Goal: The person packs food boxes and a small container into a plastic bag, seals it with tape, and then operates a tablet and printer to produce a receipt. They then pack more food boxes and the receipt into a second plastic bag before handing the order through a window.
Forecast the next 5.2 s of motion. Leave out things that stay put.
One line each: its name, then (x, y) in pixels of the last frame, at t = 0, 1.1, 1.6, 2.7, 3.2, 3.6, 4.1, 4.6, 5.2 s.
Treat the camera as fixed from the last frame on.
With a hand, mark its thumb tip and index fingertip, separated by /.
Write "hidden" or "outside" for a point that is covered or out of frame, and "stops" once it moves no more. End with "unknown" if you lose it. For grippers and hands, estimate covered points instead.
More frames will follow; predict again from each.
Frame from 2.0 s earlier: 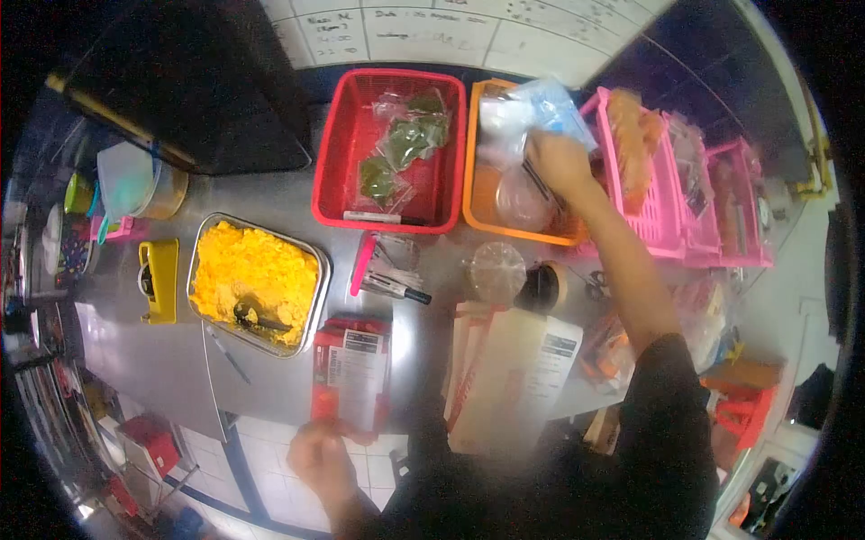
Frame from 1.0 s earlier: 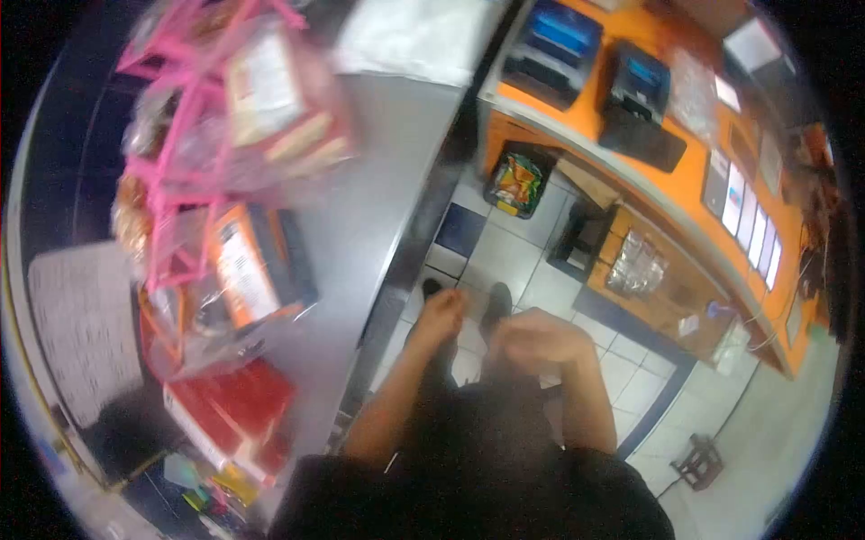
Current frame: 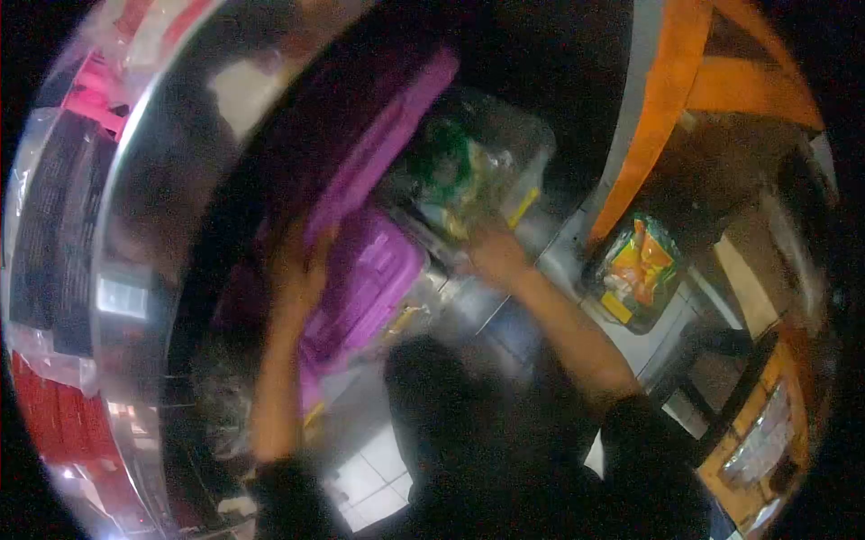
purple storage box lid: (362, 148) (556, 189) stops
green plastic package: (449, 162) hidden hidden hidden hidden hidden hidden hidden (627, 275)
left hand: (331, 228)/(306, 203) (556, 303)/(524, 281) unknown
right hand: (463, 264)/(469, 230) (671, 486)/(686, 467) unknown

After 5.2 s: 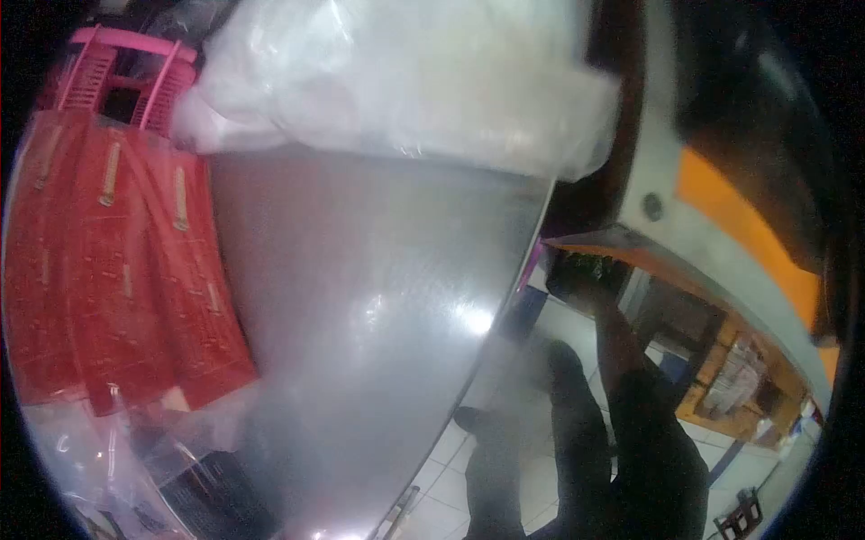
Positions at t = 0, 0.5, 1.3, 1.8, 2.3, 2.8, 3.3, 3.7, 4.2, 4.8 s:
small clear plastic bag: hidden hidden hidden hidden hidden (108, 425) (80, 487) hidden hidden hidden
left hand: outside/(471, 530) outside outside outside outside outside unknown
right hand: (566, 272)/(562, 264) (587, 347)/(589, 316) (143, 437)/(139, 429) (114, 431)/(112, 425) (109, 438)/(102, 423) (85, 413)/(81, 403) unknown

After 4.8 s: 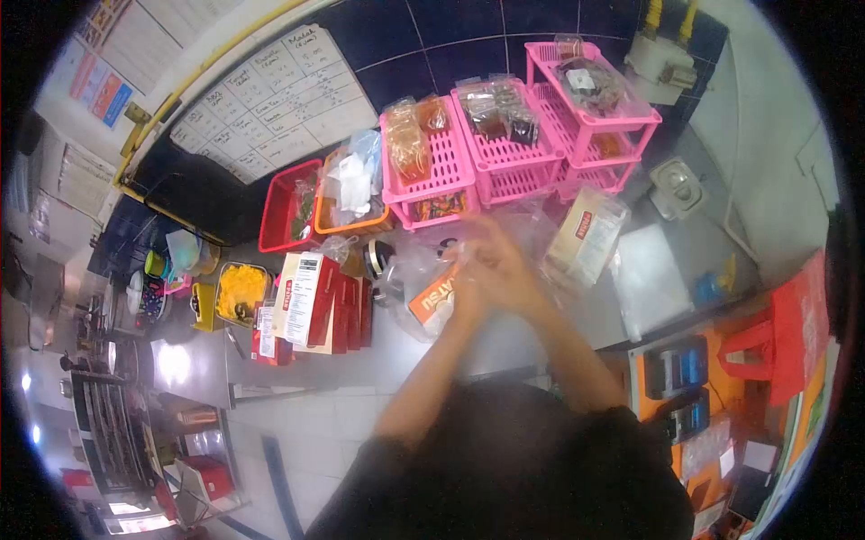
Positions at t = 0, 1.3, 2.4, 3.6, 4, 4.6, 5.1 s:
small clear plastic bag: (453, 250) hidden (237, 253) (231, 292) (230, 238) (526, 134) hidden
small clear plastic bag: hidden hidden hidden (307, 126) (222, 220) (523, 118) hidden
small round container wrapped in plastic: hidden hidden (215, 266) (214, 293) (235, 249) (530, 158) hidden
plastic bag of beige and red food boxes: (585, 240) (585, 240) (585, 240) (585, 240) (585, 240) (585, 240) (589, 301)
left hand: (507, 258)/(499, 242) (258, 378)/(266, 362) (221, 253)/(223, 257) (218, 284)/(220, 284) (247, 254)/(243, 245) (554, 184)/(534, 159) (635, 336)/(636, 331)
right hand: (465, 256)/(463, 216) (316, 199)/(324, 189) (345, 195)/(346, 190) (307, 103)/(312, 100) (272, 274)/(266, 260) (627, 184)/(642, 155) (670, 260)/(676, 231)

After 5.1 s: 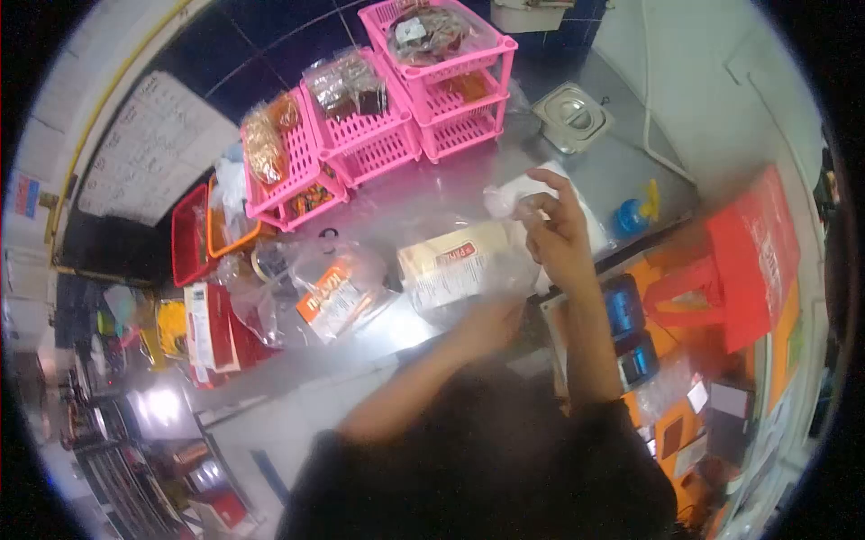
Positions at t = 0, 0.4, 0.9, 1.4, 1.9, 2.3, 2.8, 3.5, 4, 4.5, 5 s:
plastic bag of beige and red food boxes: (462, 267) (461, 267) (465, 271) (451, 274) (448, 278) (450, 277) (438, 280) (459, 288) (469, 286) (461, 290) (454, 287)
left hand: (514, 302)/(519, 294) (462, 328)/(454, 323) (381, 298)/(396, 278) (489, 284)/(488, 280) (474, 258)/(484, 269) (490, 309)/(485, 297) (448, 283)/(452, 278) (452, 308)/(449, 307) (411, 328)/(413, 321) (454, 315)/(453, 307) (269, 421)/(270, 394)
right hand: (519, 215)/(523, 175) (530, 254)/(535, 216) (556, 216)/(556, 186) (434, 241)/(441, 232) (445, 243)/(450, 232) (442, 247)/(444, 258) (470, 321)/(469, 321) (470, 286)/(467, 298) (487, 263)/(505, 262) (470, 293)/(470, 313) (459, 294)/(463, 287)

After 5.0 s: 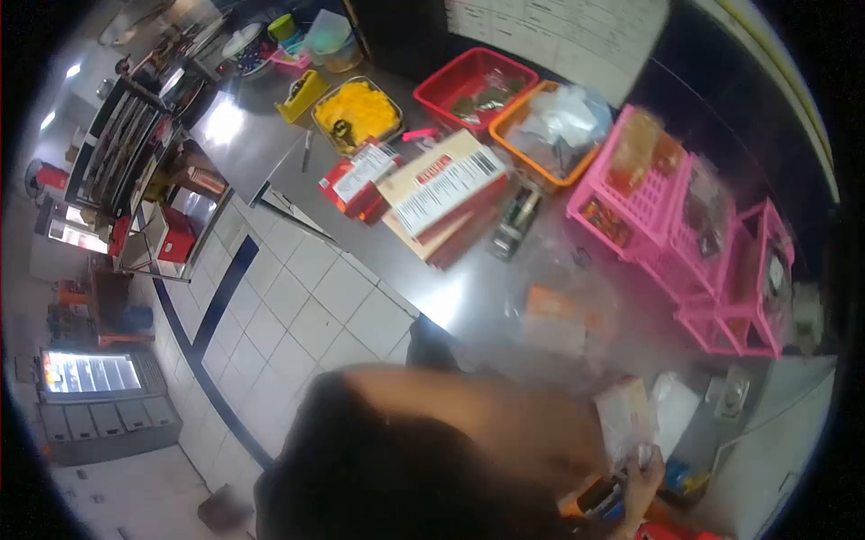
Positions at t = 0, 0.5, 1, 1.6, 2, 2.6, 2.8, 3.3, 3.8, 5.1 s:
plastic bag of beige and red food boxes: (624, 421) (625, 417) (621, 421) (626, 414) (648, 431) (640, 435) stops
left hand: (564, 465)/(596, 449) (423, 121)/(423, 119) (456, 138)/(451, 141) (434, 83)/(438, 70) (663, 393)/(665, 386) (626, 441)/(627, 434) (630, 446)/(625, 445) (629, 446)/(629, 446) (634, 446)/(633, 442) (639, 424)/(642, 418)
right hand: (647, 449)/(647, 444) (663, 444)/(673, 444) (652, 445)/(657, 452) (655, 451)/(665, 444) (652, 460)/(670, 449) (636, 461)/(642, 454) (632, 461)/(638, 449) (633, 454)/(638, 445) (635, 451)/(635, 444) (652, 445)/(652, 439)

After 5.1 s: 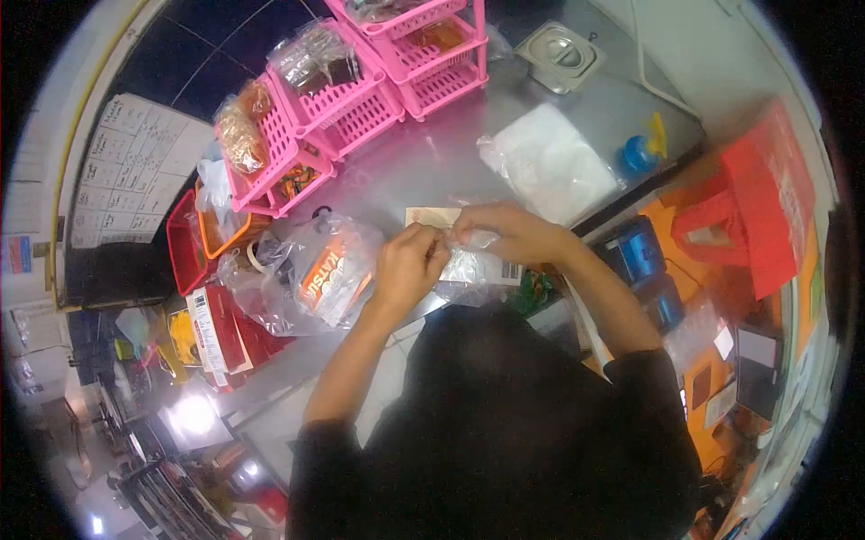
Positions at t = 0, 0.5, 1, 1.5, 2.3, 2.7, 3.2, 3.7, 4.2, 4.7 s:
plastic bag with orange Katsu box: (331, 273) (331, 273) (331, 273) (331, 273) (341, 271) (307, 289) (336, 260) (345, 267) (314, 296) (355, 268)
left hand: (442, 244)/(437, 238) (424, 218)/(429, 220) (460, 274)/(460, 275) (476, 383)/(480, 368) (275, 283)/(263, 288) (220, 335)/(217, 328) (385, 232)/(388, 224) (355, 273)/(352, 257) (249, 326)/(233, 285) (329, 244)/(326, 240)
right hand: (471, 239)/(464, 235) (477, 218)/(474, 228) (495, 218)/(486, 208) unknown

